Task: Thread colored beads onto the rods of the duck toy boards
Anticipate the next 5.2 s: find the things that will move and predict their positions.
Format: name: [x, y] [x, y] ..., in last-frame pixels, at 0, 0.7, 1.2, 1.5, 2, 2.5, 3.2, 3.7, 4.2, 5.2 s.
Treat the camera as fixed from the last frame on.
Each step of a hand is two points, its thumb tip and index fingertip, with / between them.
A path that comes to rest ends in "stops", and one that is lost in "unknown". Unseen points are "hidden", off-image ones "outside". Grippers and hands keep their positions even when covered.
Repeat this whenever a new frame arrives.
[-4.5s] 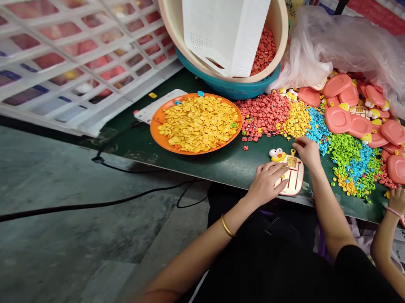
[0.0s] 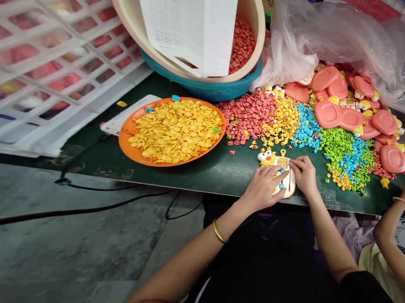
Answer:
duck toy board with pink back: [281, 177] [284, 177] [284, 177] [284, 175] [283, 175] [281, 174] [286, 174] [293, 174] stops
left hand: [285, 188]/[290, 173] [286, 190]/[300, 178] [290, 189]/[297, 174] [292, 188]/[298, 173] [296, 186]/[297, 171] [294, 182]/[291, 167] [292, 187]/[290, 171] [300, 185]/[299, 174] [303, 190]/[305, 173] [304, 183]/[309, 163]
right hand: [293, 165]/[288, 164] [303, 150]/[298, 150] [300, 159]/[298, 160] [308, 154]/[305, 154] [293, 157]/[289, 160] [294, 167]/[287, 166] [303, 165]/[295, 164] [309, 161]/[306, 159] [329, 178]/[324, 175] [312, 158]/[309, 155]

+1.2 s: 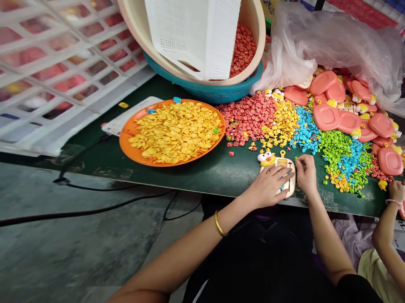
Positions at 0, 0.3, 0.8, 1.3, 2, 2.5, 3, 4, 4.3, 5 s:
duck toy board with pink back: [282, 178] [282, 176] [281, 176] [279, 175] [284, 175] [291, 175] stops
left hand: [288, 190]/[295, 175] [290, 189]/[295, 174] [294, 186]/[295, 172] [291, 183]/[289, 168] [290, 188]/[288, 172] [297, 186]/[296, 175] [301, 191]/[302, 174] [301, 184]/[306, 164] [302, 186]/[302, 174] [298, 190]/[297, 167]
right hand: [298, 160]/[295, 162] [305, 155]/[302, 155] [291, 159]/[287, 161] [292, 168]/[285, 167] [300, 166]/[293, 165] [307, 162]/[304, 161] [326, 179]/[322, 176] [310, 159]/[307, 156] [301, 163]/[297, 161] [302, 160]/[296, 160]

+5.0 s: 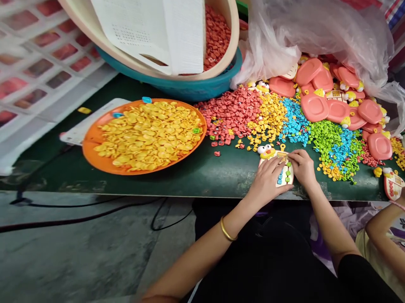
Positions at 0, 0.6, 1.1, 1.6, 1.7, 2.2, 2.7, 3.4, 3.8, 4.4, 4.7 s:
duck toy board with pink back: [315, 108] [315, 108] [315, 108] [315, 108] [315, 108] [315, 108] [317, 102] [281, 175] stops
left hand: [290, 185]/[288, 161] [295, 180]/[292, 166] [291, 170]/[294, 180] [270, 166]/[258, 150] [272, 170]/[261, 153] [305, 125]/[299, 118] [319, 114]/[318, 108] [280, 188]/[285, 173] [273, 184]/[280, 172] [274, 183]/[277, 164] [274, 183]/[281, 168]
right hand: [291, 154]/[286, 154] [319, 167]/[314, 169] [292, 175]/[285, 172] [288, 156]/[285, 155] [290, 156]/[287, 153] unknown

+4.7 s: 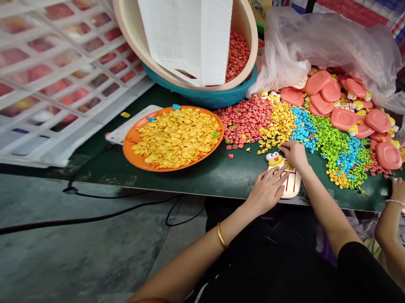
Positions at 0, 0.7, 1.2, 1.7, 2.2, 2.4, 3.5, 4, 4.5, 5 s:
small red bead: [230, 156] [230, 156] [230, 156] [241, 159] hidden hidden hidden hidden hidden hidden
left hand: [282, 186]/[289, 172] [283, 187]/[280, 173] [282, 186]/[276, 185] [282, 188]/[285, 173] [282, 185]/[277, 184] [282, 185]/[277, 184] [282, 186]/[282, 176] [285, 186]/[280, 180] [283, 186]/[285, 169] [281, 183]/[280, 176]
right hand: [282, 147]/[280, 149] [299, 163]/[294, 163] [294, 177]/[287, 179] [249, 152]/[247, 155] [297, 164]/[293, 162] [296, 165]/[293, 161] [300, 163]/[297, 165] [277, 164]/[273, 165] [296, 158]/[291, 156] [297, 177]/[288, 173]

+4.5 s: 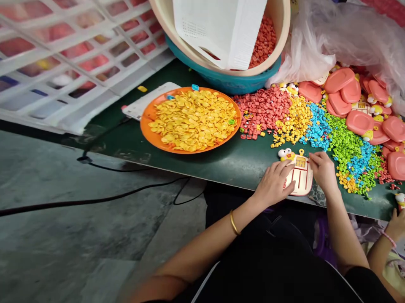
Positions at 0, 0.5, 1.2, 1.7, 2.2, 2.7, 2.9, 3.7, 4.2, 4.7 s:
left hand: [293, 182]/[297, 165] [292, 178]/[291, 172] [292, 181]/[301, 170] [296, 185]/[295, 175] [295, 185]/[297, 170] [296, 184]/[290, 179] [297, 184]/[293, 177] [296, 183]/[293, 174] [297, 183]/[303, 169] [297, 184]/[298, 169]
right hand: [309, 155]/[303, 153] [307, 174]/[298, 169] [310, 166]/[304, 162] [296, 154]/[291, 150] [309, 162]/[308, 162] [306, 174]/[297, 172] [297, 154]/[290, 152] [308, 164]/[302, 164] [303, 139]/[302, 141] [307, 163]/[302, 165]

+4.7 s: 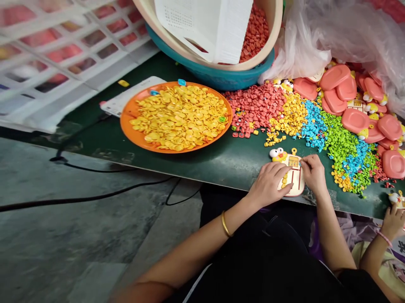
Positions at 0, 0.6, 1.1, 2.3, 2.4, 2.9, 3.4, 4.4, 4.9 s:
duck toy board with pink back: [291, 174] [291, 175] [291, 173] [292, 171] [293, 171] [293, 171] [298, 169] stops
left hand: [291, 185]/[293, 170] [291, 182]/[300, 172] [296, 186]/[293, 178] [298, 184]/[298, 173] [299, 185]/[295, 175] [298, 184]/[301, 171] [304, 181]/[311, 169] [303, 180]/[309, 166] [310, 186]/[311, 164]
right hand: [302, 164]/[297, 165] [299, 151]/[297, 150] [305, 166]/[298, 163] [304, 166]/[299, 162] [302, 170]/[295, 164] [306, 158]/[302, 158] [328, 151]/[324, 152] [313, 153]/[309, 153] [327, 160]/[324, 159]

